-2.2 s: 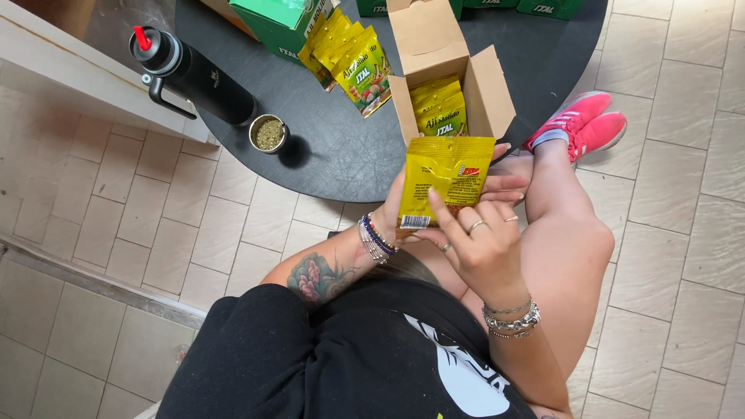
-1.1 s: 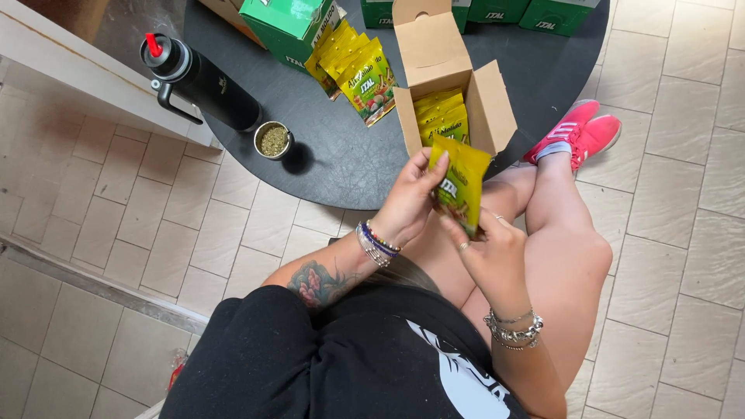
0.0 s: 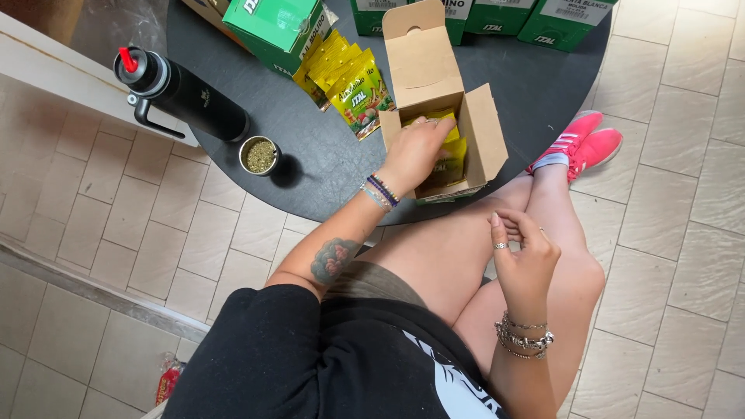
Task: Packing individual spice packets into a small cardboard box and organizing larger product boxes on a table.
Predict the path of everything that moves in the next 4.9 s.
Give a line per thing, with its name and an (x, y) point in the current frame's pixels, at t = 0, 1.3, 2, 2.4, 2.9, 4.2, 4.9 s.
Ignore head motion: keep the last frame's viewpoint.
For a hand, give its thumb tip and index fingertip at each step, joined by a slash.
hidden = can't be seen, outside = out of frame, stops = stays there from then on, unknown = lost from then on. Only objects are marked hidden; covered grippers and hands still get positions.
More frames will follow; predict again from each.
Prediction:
yellow Ají Molido spice packet: (445, 151) (440, 171) stops
yellow Ají Molido spice packet: (361, 99) (370, 95) (388, 139) (486, 238) (481, 257) (472, 275) (457, 274)
left hand: (444, 153)/(443, 133) (372, 113)/(362, 122) (354, 153)/(353, 157) (452, 243)/(439, 240) (476, 286)/(467, 288) (463, 259)/(452, 277) (438, 236)/(438, 268)
right hand: (497, 216)/(498, 211) (441, 236)/(446, 217) (461, 238)/(463, 212) (481, 267)/(470, 276) (476, 272)/(470, 297) (499, 255)/(471, 276) (498, 256)/(479, 279)

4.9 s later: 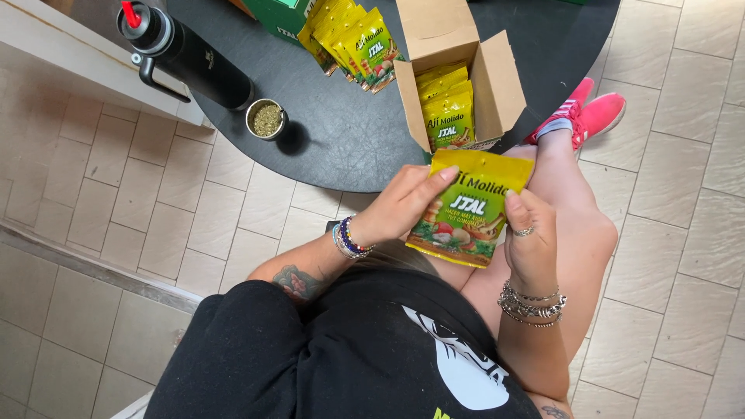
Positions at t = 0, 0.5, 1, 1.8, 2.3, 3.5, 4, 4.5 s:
yellow Ají Molido spice packet: (468, 207) (458, 200) (445, 185) (468, 97) (450, 124) (447, 96) (449, 109) (449, 109)
left hand: (448, 172)/(448, 210) (443, 158)/(436, 199) (421, 144)/(421, 184) (454, 73)/(458, 64) (420, 93)/(435, 89) (475, 121)/(457, 124) (460, 110)/(453, 107) (365, 88)/(363, 87)
right hand: (510, 188)/(490, 214) (475, 199)/(469, 230) (462, 204)/(466, 233) (522, 171)/(522, 181) (520, 167)/(523, 192) (475, 165)/(487, 134) (478, 163)/(492, 126) (503, 155)/(505, 144)

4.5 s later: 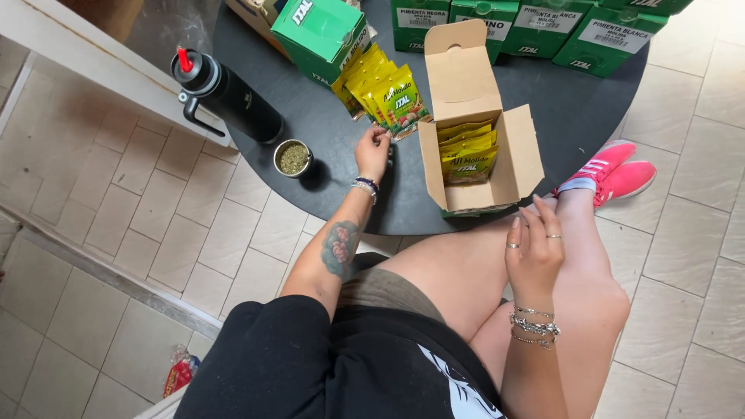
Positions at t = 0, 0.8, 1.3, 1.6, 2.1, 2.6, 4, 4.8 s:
yellow Ají Molido spice packet: (400, 102) (381, 107) (505, 227) (532, 245) (518, 251) (503, 268) (491, 265) (485, 163)
left hand: (389, 134)/(387, 133) (363, 125)/(359, 138) (461, 224)/(453, 229) (485, 244)/(479, 242) (497, 262)/(486, 247) (499, 271)/(486, 268) (493, 231)/(480, 245) (490, 132)/(483, 134)
right hand: (519, 220)/(522, 209) (520, 218)/(520, 212) (516, 255)/(516, 245) (534, 256)/(531, 261) (524, 261)/(524, 265) (490, 276)/(496, 286) (489, 282)/(498, 303) (546, 245)/(534, 246)

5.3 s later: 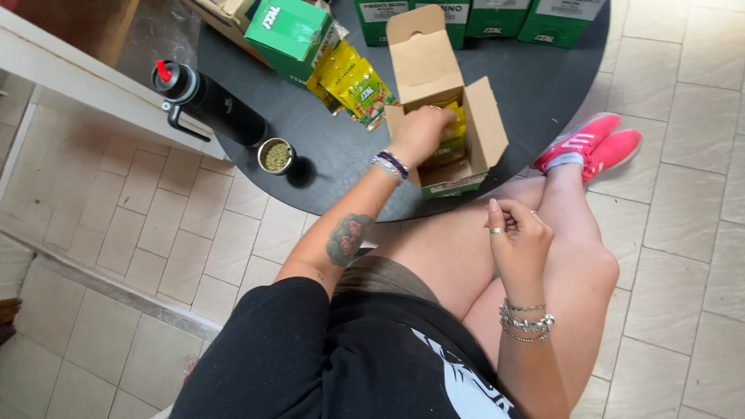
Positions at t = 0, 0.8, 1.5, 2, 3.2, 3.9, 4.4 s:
yellow Ají Molido spice packet: (449, 136) (443, 158) stops
yellow Ají Molido spice packet: (364, 92) (371, 96) (375, 80) (486, 190) (482, 232) (482, 241) (475, 237)
left hand: (451, 129)/(455, 119) (380, 115)/(366, 124) (366, 108)/(351, 116) (465, 195)/(442, 196) (475, 212)/(452, 217) (483, 224)/(465, 222) (478, 219)/(470, 212)
right hand: (491, 201)/(489, 209) (487, 190)/(483, 200) (485, 189)/(480, 199) (490, 211)/(490, 208) (476, 222)/(480, 213) (483, 222)/(488, 218) (500, 211)/(501, 212)

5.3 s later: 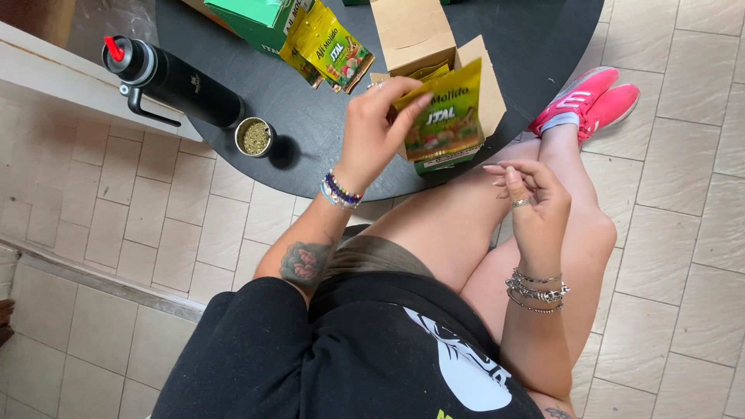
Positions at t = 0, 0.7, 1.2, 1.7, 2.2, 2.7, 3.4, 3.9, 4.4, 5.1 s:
yellow Ají Molido spice packet: (441, 114) (435, 131) (435, 131) (435, 131) (435, 131) (435, 131) (435, 131) (435, 131) (435, 131) hidden
yellow Ají Molido spice packet: (336, 51) (336, 51) (335, 48) (326, 34) (470, 134) (498, 156) (466, 184) (447, 102) (382, 123) (436, 106)
left hand: (432, 106)/(428, 96) (345, 89)/(342, 83) (351, 77)/(343, 85) (331, 68)/(325, 76) (439, 146)/(421, 142) (465, 174)/(460, 164) (465, 162)/(458, 123) (422, 79)/(431, 78) (406, 88)/(424, 89) (404, 90)/(416, 80)
right hand: (508, 169)/(503, 161) (498, 168)/(490, 169) (494, 159)/(485, 160) (476, 168)/(471, 166) (505, 182)/(516, 157) (504, 181)/(503, 185) (477, 195)/(492, 209) (527, 175)/(518, 173) (484, 177)/(477, 177) (500, 173)/(493, 173)

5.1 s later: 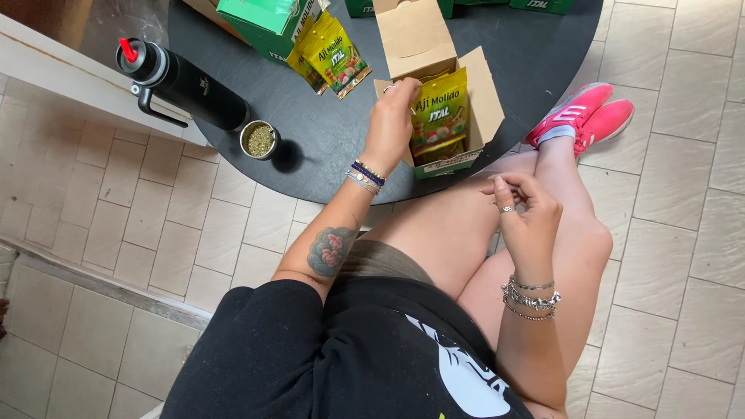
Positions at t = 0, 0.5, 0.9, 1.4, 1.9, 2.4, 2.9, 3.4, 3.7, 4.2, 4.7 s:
yellow Ají Molido spice packet: (439, 113) (430, 139) stops
yellow Ají Molido spice packet: (336, 57) (336, 57) (338, 56) (349, 60) (327, 66) (444, 144) (470, 177) (466, 197) (462, 205) (458, 219) (466, 223)
left hand: (408, 98)/(420, 89) (363, 95)/(361, 101) (341, 83)/(336, 87) (342, 86)/(344, 88) (323, 97)/(320, 98) (396, 154)/(396, 148) (447, 201)/(424, 197) (467, 214)/(451, 220) (466, 210)/(452, 224) (449, 180)/(440, 212) (458, 184)/(455, 185)
right hand: (500, 178)/(493, 178) (493, 180)/(489, 183) (489, 174)/(485, 180) (488, 168)/(483, 174) (492, 171)/(486, 172) (484, 185)/(480, 172) (472, 191)/(481, 189) (454, 209)/(467, 201) (477, 196)/(472, 220) (468, 204)/(469, 232) (504, 186)/(485, 211)

